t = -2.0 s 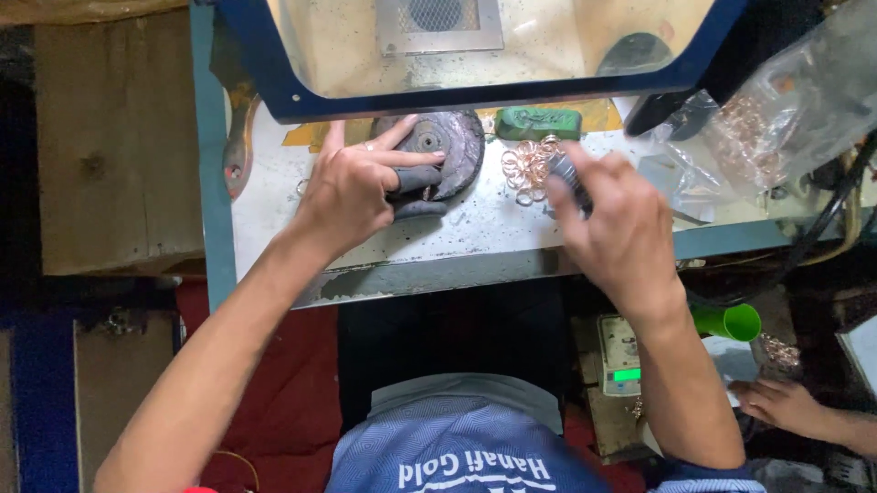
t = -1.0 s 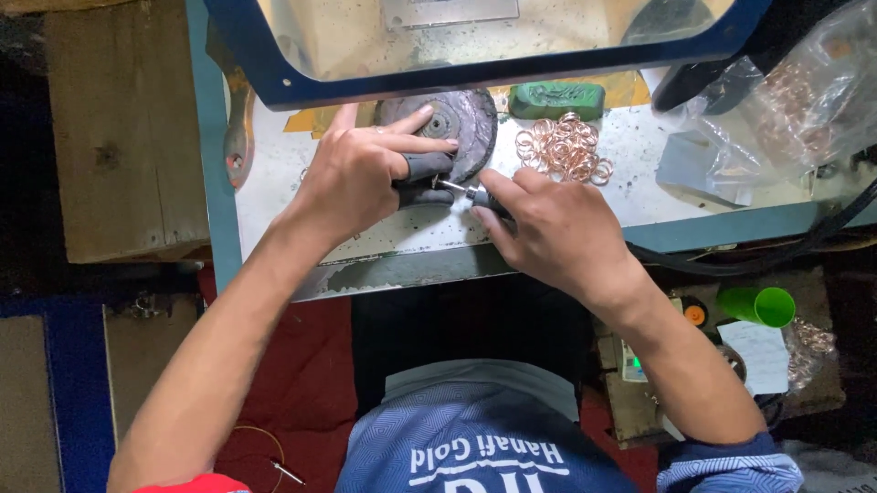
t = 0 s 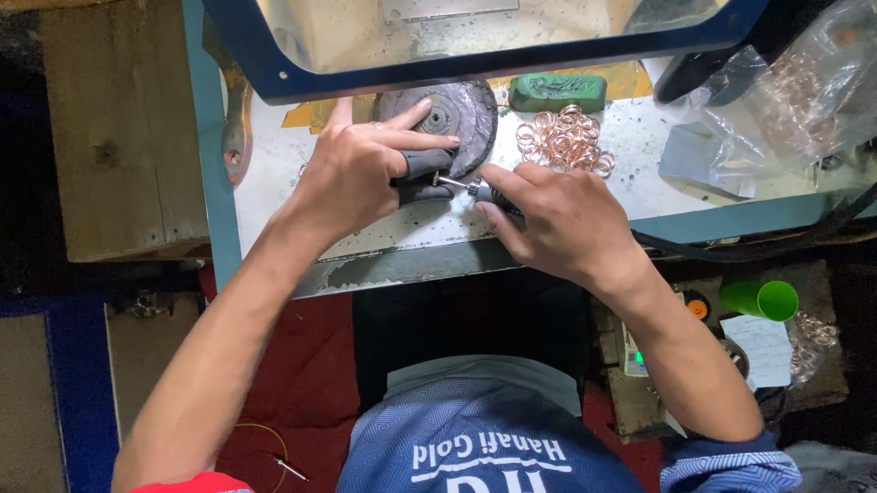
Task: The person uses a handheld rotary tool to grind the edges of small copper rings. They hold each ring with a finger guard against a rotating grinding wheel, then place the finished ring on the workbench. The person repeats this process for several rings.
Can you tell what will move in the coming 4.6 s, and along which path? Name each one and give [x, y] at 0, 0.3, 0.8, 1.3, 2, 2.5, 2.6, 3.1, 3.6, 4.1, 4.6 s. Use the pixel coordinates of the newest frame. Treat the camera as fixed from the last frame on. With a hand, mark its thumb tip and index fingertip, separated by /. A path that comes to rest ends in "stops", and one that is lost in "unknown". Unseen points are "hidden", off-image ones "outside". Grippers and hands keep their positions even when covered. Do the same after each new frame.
left hand: [438, 187]/[438, 173] [441, 187]/[441, 177] [423, 181]/[435, 186] [425, 177]/[438, 179] [424, 176]/[434, 182] [421, 172]/[437, 181] [419, 170]/[435, 183] [426, 167]/[432, 185] [428, 169]/[439, 181] [412, 165]/[415, 196] [427, 170]/[439, 180]

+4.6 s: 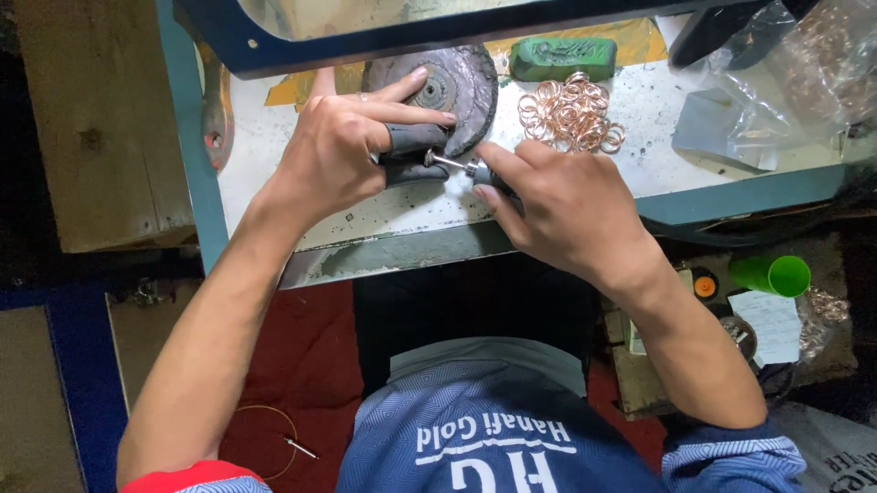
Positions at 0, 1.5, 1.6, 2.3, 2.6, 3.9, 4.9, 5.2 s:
handheld rotary tool: [491, 175] [563, 172] [563, 175] [585, 179] [574, 178] [675, 145] [479, 156] [451, 136]
left hand: [422, 150]/[434, 161] [403, 82]/[395, 66] [375, 74]/[383, 59] [387, 57]/[411, 4] [401, 66]/[392, 69] [413, 90]/[399, 78] [415, 148]/[427, 142] [395, 145]/[413, 150]
right hand: [481, 192]/[486, 147] [548, 187]/[544, 149] [545, 187]/[541, 148] [558, 179]/[551, 141] [552, 182]/[544, 146] [626, 161]/[648, 107] [459, 168]/[470, 139] [439, 151]/[454, 122]

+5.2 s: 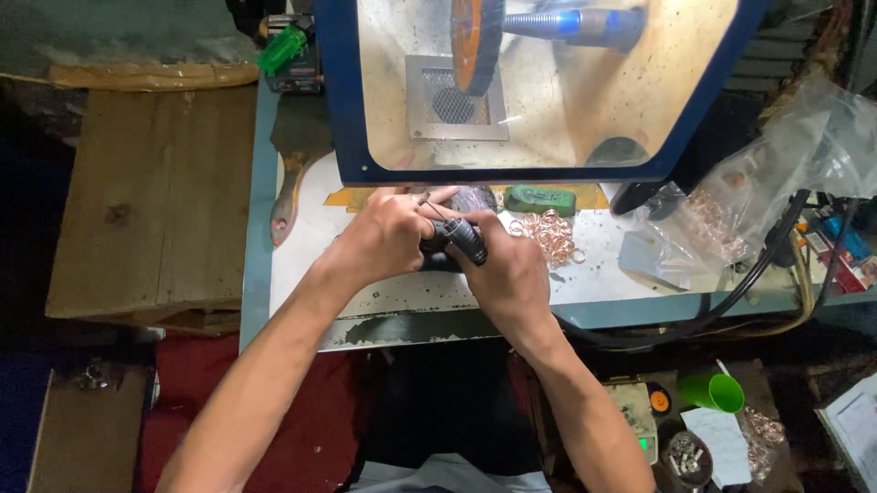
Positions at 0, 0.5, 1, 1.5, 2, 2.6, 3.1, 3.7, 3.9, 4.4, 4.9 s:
handheld rotary tool: [465, 238] [507, 269] [547, 252] [579, 235] [568, 228] [562, 237] [496, 273] stops
small copper ring: [459, 242] [451, 248] stops
left hand: [417, 241]/[431, 246] [442, 253]/[444, 251] [449, 262]/[443, 251] [450, 266]/[445, 248] [445, 264]/[446, 246] [446, 258]/[447, 247] stops
right hand: [454, 248]/[468, 228] [487, 271]/[501, 255] [529, 257]/[541, 227] [552, 248]/[572, 211] [558, 236]/[572, 217] [548, 247]/[559, 218] [487, 284]/[488, 253] [489, 281]/[489, 256] stops

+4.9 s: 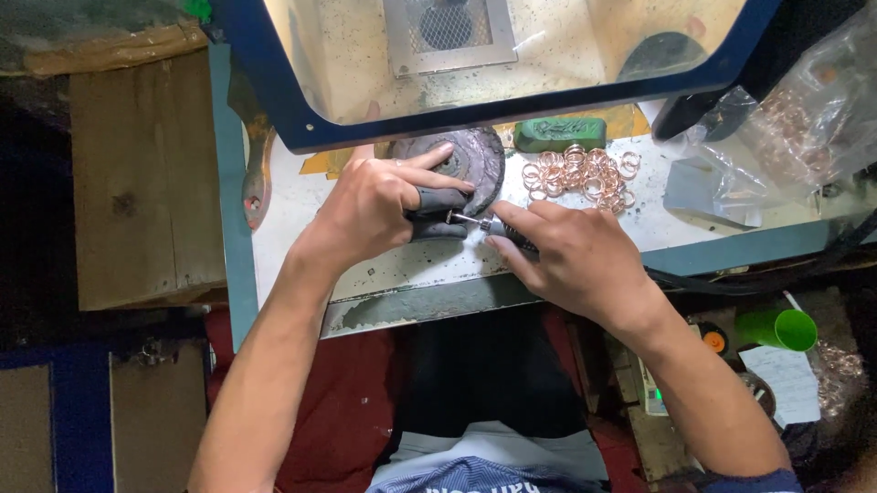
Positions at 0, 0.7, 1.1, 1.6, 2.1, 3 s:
left hand: [445, 219]/[446, 210] [402, 211]/[418, 239] [420, 211]/[431, 234] [419, 213]/[433, 234] [406, 212]/[429, 233] [402, 213]/[428, 236]

